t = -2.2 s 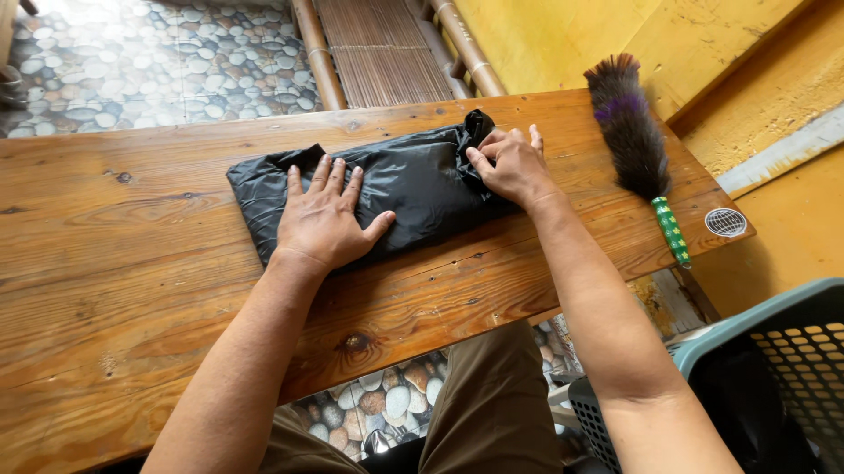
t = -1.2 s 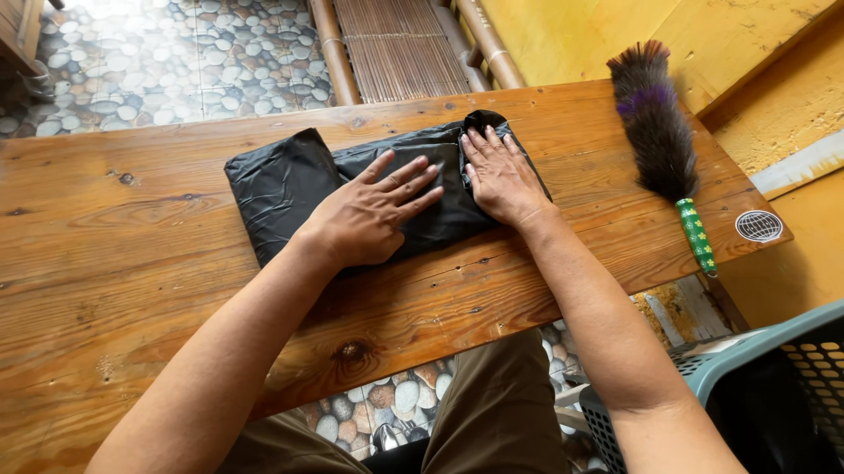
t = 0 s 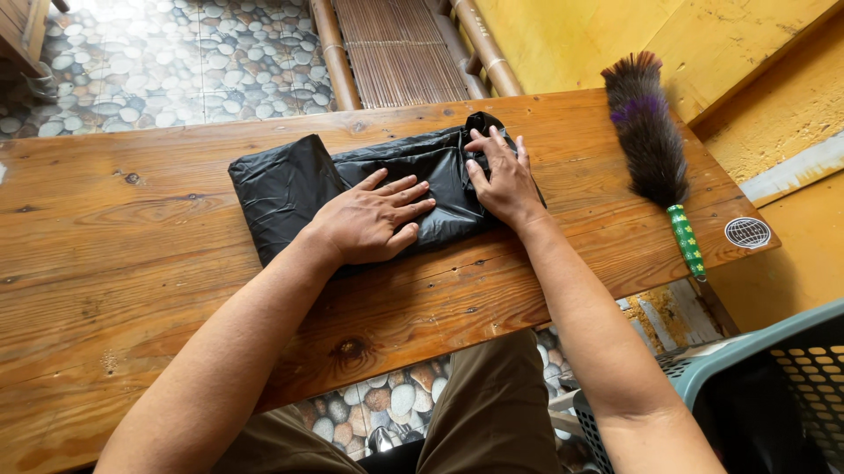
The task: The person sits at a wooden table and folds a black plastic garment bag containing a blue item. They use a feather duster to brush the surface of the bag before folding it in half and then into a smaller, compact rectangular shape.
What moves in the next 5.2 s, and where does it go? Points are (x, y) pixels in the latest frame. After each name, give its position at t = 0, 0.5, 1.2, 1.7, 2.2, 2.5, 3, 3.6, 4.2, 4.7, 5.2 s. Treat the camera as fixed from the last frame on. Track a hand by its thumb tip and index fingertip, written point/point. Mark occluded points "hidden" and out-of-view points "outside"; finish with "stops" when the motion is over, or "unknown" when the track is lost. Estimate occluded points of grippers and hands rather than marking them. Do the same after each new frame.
black plastic garment bag: (388, 195) (383, 192) (383, 189) (377, 184) (358, 194) (359, 201) (346, 206) (340, 201) (341, 198) (352, 201) (349, 201)
left hand: (414, 231)/(434, 205) (416, 231)/(435, 205) (416, 233)/(434, 205) (418, 219)/(434, 197) (392, 163)/(409, 173) (378, 130)/(400, 167) (355, 133)/(348, 185) (344, 124)/(347, 147) (363, 207)/(350, 169) (365, 212)/(355, 168) (366, 215)/(355, 169)
right hand: (467, 164)/(463, 147) (505, 163)/(523, 125) (483, 175)/(525, 173) (466, 164)/(510, 127) (414, 190)/(436, 147) (392, 204)/(403, 169) (349, 233)/(367, 191) (334, 250)/(346, 208) (378, 195)/(375, 187) (371, 199)/(379, 158) (370, 204)/(379, 163)

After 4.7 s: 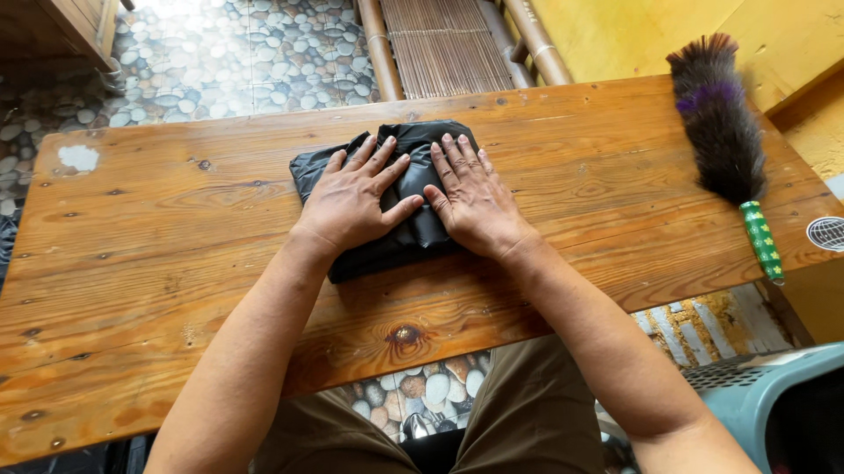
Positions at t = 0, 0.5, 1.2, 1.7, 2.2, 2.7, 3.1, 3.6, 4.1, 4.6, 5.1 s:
black plastic garment bag: (406, 191) (403, 190) (407, 190) (397, 180) (357, 186) (359, 184) (364, 172) (377, 147) (395, 140) (395, 136) (422, 172)
left hand: (420, 202)/(410, 158) (420, 205)/(410, 159) (424, 211)/(390, 156) (412, 207)/(382, 188) (338, 123)/(316, 138) (349, 141)/(304, 163) (361, 130)/(328, 130) (355, 138)/(307, 73) (374, 170)/(334, 130) (404, 181)/(334, 125) (429, 210)/(384, 152)
right hand: (425, 189)/(434, 148) (424, 194)/(433, 153) (465, 195)/(503, 171) (414, 214)/(467, 154) (356, 275)/(337, 203) (362, 270)/(333, 209) (369, 266)/(330, 208) (389, 170)/(409, 124) (396, 191)/(409, 149) (431, 199)/(496, 55) (423, 220)/(443, 124)

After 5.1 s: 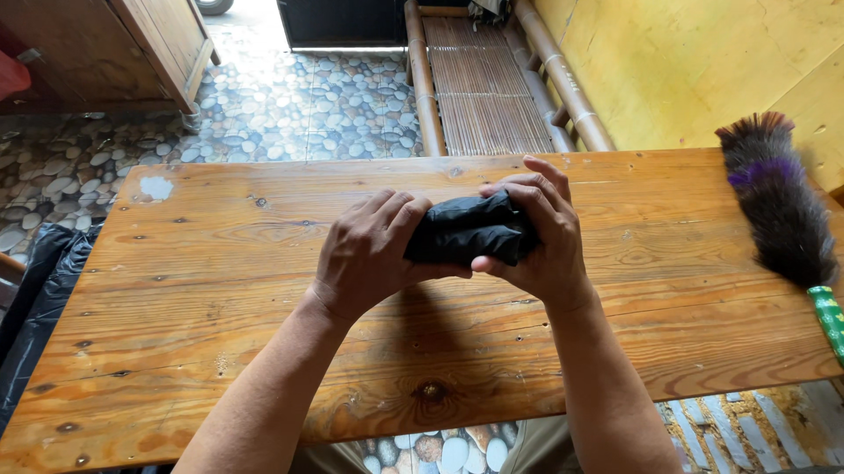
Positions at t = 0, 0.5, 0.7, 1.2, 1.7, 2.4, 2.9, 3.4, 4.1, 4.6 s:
black plastic garment bag: (464, 232) (468, 235) (466, 239) (461, 228) (462, 223) (448, 226) (433, 228) (436, 242) (435, 247) (449, 237)
left hand: (468, 269)/(429, 210) (471, 270)/(430, 222) (471, 271)/(430, 225) (425, 244)/(389, 152) (424, 225)/(393, 178) (398, 180)/(394, 188) (401, 183)/(381, 198) (438, 222)/(406, 206) (404, 204)/(410, 211) (414, 212)/(396, 183)
right hand: (462, 279)/(488, 188) (470, 262)/(488, 212) (459, 280)/(477, 202) (497, 207)/(510, 198) (523, 180)/(527, 201) (504, 184)/(512, 204) (491, 196)/(527, 144) (454, 223)/(459, 194) (463, 224)/(451, 192) (471, 241)/(486, 195)

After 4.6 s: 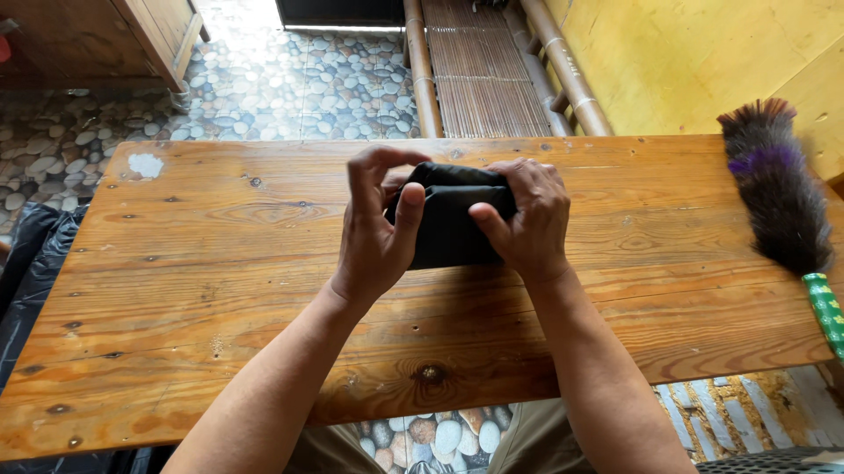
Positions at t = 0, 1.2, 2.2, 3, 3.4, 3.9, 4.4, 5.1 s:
black plastic garment bag: (451, 216) (457, 205) (444, 224) (476, 208) (502, 195) (504, 200) (478, 210) (480, 223)
left hand: (417, 188)/(397, 158) (448, 192)/(435, 185) (446, 201)/(431, 175) (477, 245)/(450, 156) (481, 248)/(468, 190) (469, 227)/(473, 207) (476, 234)/(463, 169) (467, 225)/(435, 220)
right hand: (474, 220)/(489, 174) (477, 214)/(496, 171) (477, 192)/(468, 164) (551, 185)/(518, 170) (601, 174)/(551, 192) (601, 173)/(552, 192) (549, 193)/(520, 177) (549, 166)/(502, 149)

